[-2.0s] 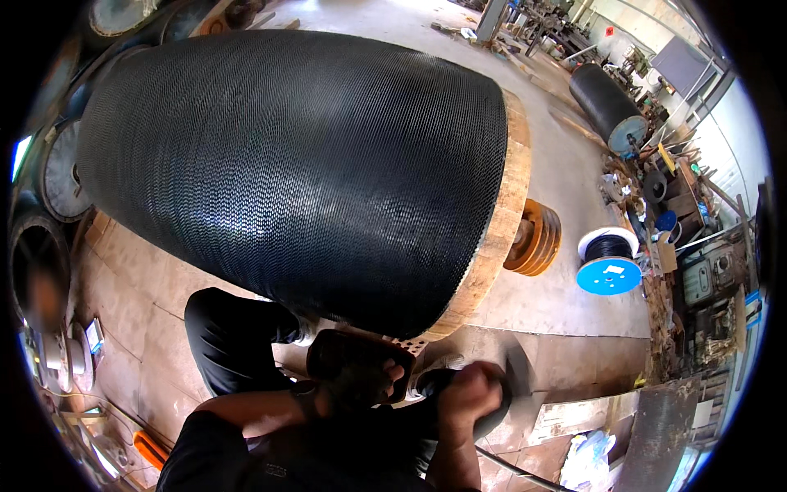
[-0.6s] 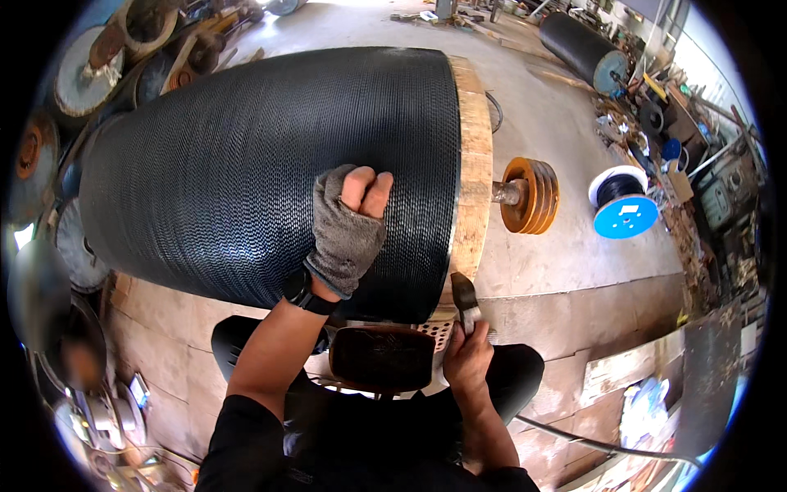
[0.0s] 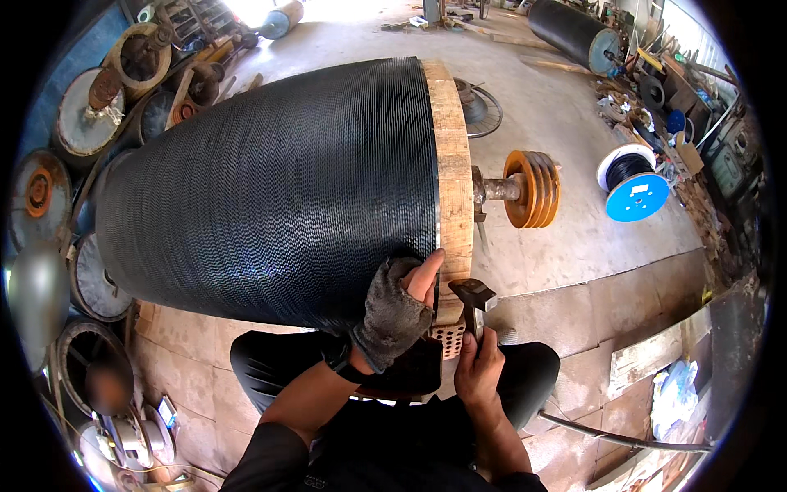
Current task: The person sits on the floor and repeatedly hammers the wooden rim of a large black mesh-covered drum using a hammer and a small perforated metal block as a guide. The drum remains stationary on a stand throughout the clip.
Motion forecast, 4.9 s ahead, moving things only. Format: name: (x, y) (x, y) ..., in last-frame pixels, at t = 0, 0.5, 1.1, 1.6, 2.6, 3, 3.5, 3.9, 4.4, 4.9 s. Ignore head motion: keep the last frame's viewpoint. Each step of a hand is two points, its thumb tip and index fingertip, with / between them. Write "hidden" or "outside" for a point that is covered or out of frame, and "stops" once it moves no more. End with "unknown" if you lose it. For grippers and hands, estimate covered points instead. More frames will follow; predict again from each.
steel-headed hammer: (473, 307) (484, 300) (512, 322) (481, 290) (504, 301) (494, 284) (505, 312) (525, 337) (488, 295) (472, 311)
left hand: (426, 286)/(439, 250) (441, 277)/(435, 225) (425, 367)/(426, 343) (420, 376)/(419, 368) (425, 379)/(428, 377) (419, 366)/(416, 352) (386, 271)/(387, 256) (379, 237)/(386, 221) (372, 233)/(377, 211) (391, 261)/(404, 238)
right hand: (464, 337)/(473, 330) (469, 329)/(481, 325) (489, 338)/(484, 343) (466, 319)/(475, 325) (482, 321)/(480, 330) (479, 311)/(467, 331) (487, 342)/(484, 342) (486, 347)/(486, 348) (475, 323)/(479, 329) (463, 337)/(474, 335)

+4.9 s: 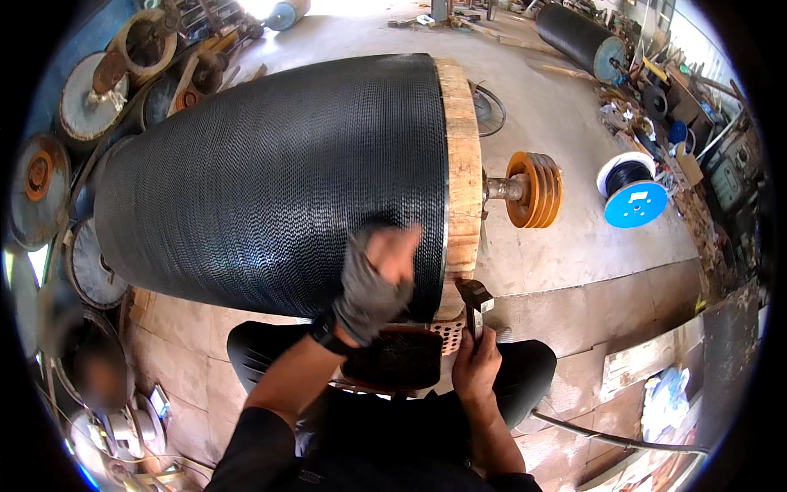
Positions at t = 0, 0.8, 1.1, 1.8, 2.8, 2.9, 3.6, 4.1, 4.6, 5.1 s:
steel-headed hammer: (475, 307) (482, 295) (492, 299) (539, 352) (542, 341) (547, 348) (538, 334) (502, 298) (478, 308) (479, 304)
left hand: (400, 254)/(416, 231) (445, 276)/(449, 229) (443, 275)/(445, 225) (418, 377)/(418, 363) (413, 311)/(417, 295) (405, 268)/(410, 254) (398, 222)/(405, 201) (395, 206)/(405, 187) (431, 291)/(444, 269) (444, 280)/(447, 236)
right hand: (465, 333)/(476, 331) (472, 324)/(480, 319) (478, 326)/(485, 327) (494, 343)/(486, 344) (506, 349)/(490, 351) (487, 330)/(487, 338) (492, 329)/(487, 337) (483, 327)/(481, 329) (468, 334)/(476, 330) (470, 330)/(479, 324)

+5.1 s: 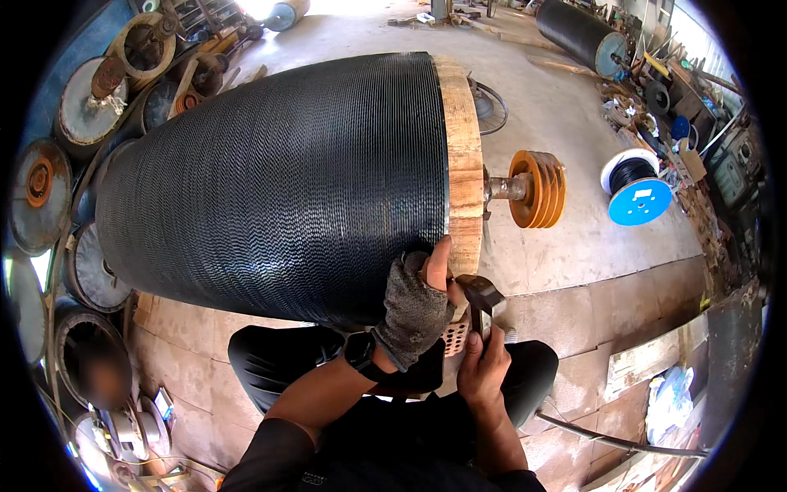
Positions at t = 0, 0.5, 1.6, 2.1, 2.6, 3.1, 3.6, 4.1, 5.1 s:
steel-headed hammer: (481, 306) (495, 310) (477, 301) (504, 321) (544, 372) (488, 309) (498, 307) (478, 309) (494, 306)
left hand: (444, 283)/(446, 238) (450, 281)/(445, 234) (411, 376)/(409, 366) (413, 375)/(418, 369) (414, 357)/(428, 333) (383, 231)/(388, 215) (382, 225)/(390, 199) (368, 213)/(382, 186) (450, 274)/(448, 229)
right hand: (471, 333)/(481, 327) (477, 335)/(485, 334) (464, 323)/(473, 327) (483, 343)/(477, 347) (485, 340)/(478, 344) (476, 334)/(481, 338) (477, 324)/(484, 326) (466, 329)/(476, 328) (473, 327)/(485, 323)

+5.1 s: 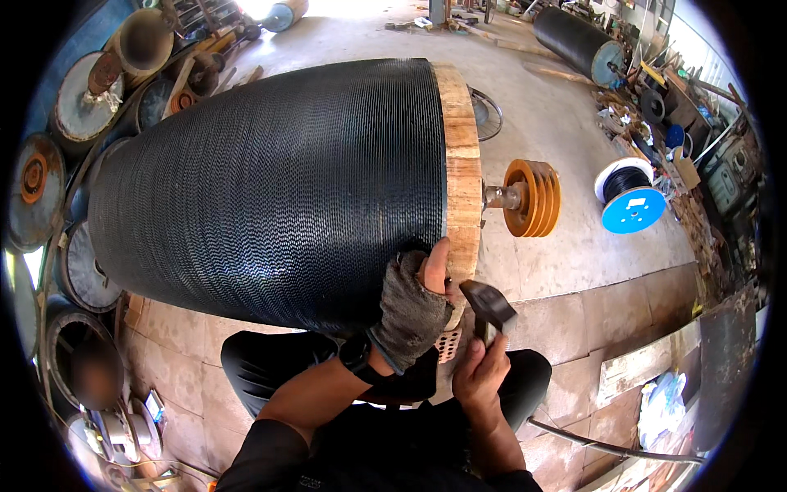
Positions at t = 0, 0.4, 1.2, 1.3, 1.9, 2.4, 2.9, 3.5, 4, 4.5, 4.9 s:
steel-headed hammer: (488, 315) (478, 300) (523, 343) (508, 322) (523, 341) (535, 358) (492, 317) (475, 307) (474, 317) (474, 306) (471, 306)
left hand: (445, 283)/(445, 239) (439, 297)/(432, 250) (411, 384)/(410, 372) (413, 381)/(413, 369) (407, 383)/(406, 369) (390, 283)/(393, 257) (380, 227)/(387, 210) (355, 204)/(365, 186) (426, 294)/(440, 265) (429, 292)/(438, 248) (441, 286)/(441, 240)
right hand: (467, 336)/(479, 332) (473, 330)/(477, 333) (489, 352)/(483, 345) (475, 338)/(483, 335) (489, 352)/(480, 360) (483, 344)/(481, 347) (475, 341)/(478, 347) (462, 329)/(476, 325) (461, 345)/(474, 339) (462, 337)/(472, 329) (462, 335)/(474, 327)

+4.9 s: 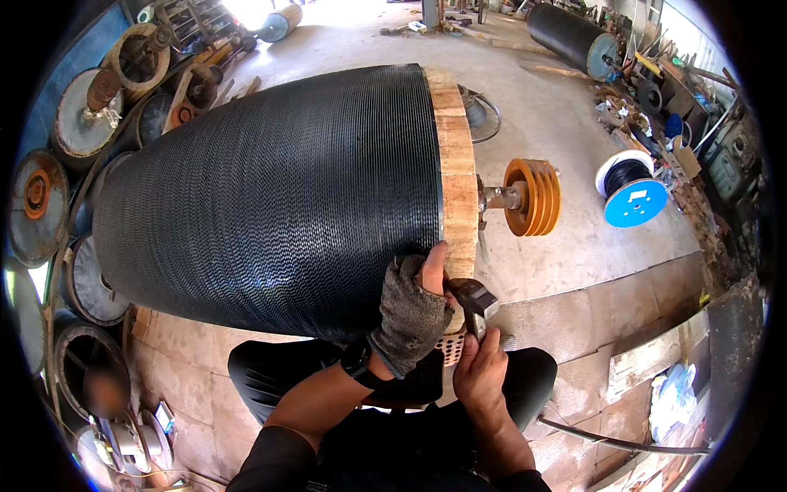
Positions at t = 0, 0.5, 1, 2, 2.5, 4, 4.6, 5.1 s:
steel-headed hammer: (475, 309) (478, 304) (525, 337) (489, 319) (545, 371) (477, 320) (478, 317) (490, 318)
left hand: (443, 290)/(441, 244) (446, 289)/(439, 240) (425, 393)/(425, 374) (428, 361)/(431, 343) (390, 239)/(396, 218) (371, 220)/(378, 196) (430, 297)/(440, 262) (448, 293)/(442, 244)
right hand: (467, 338)/(478, 330) (473, 332)/(482, 335) (500, 354)/(490, 358) (477, 348)/(477, 347) (496, 362)/(488, 362) (464, 342)/(476, 338) (468, 344)/(476, 341) (471, 340)/(481, 334)

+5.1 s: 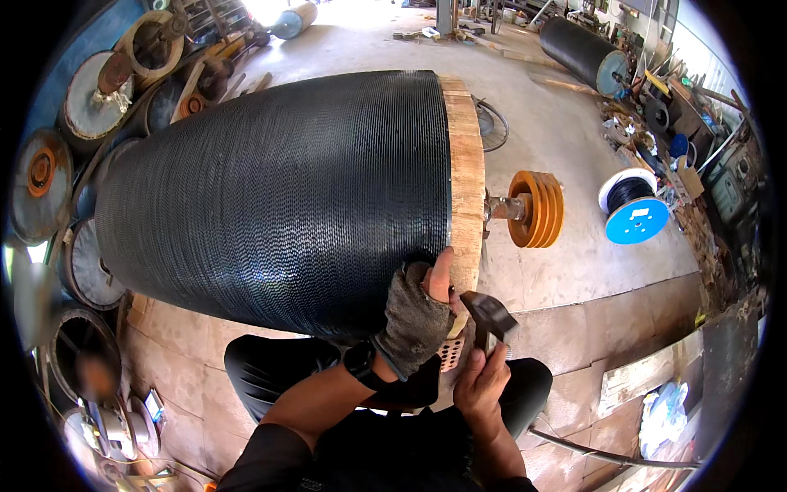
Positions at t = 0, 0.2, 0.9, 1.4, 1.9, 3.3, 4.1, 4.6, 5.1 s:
steel-headed hammer: (488, 325) (487, 314) (504, 332) (545, 363) (483, 315) (472, 329) (473, 321) (474, 319) (512, 355)
left hand: (449, 298)/(447, 250) (448, 301)/(439, 252) (420, 387)/(417, 381) (422, 389)/(424, 380) (423, 379)/(427, 369) (373, 248)/(391, 221) (437, 305)/(445, 264) (444, 300)/(440, 254) (431, 345)/(431, 312)
right hand: (468, 346)/(479, 340) (481, 346)/(484, 344) (490, 355)/(481, 359) (489, 350)/(488, 353) (476, 344)/(480, 350) (458, 350)/(472, 343) (465, 350)/(473, 344) (469, 345)/(479, 341) (480, 352)/(483, 350)

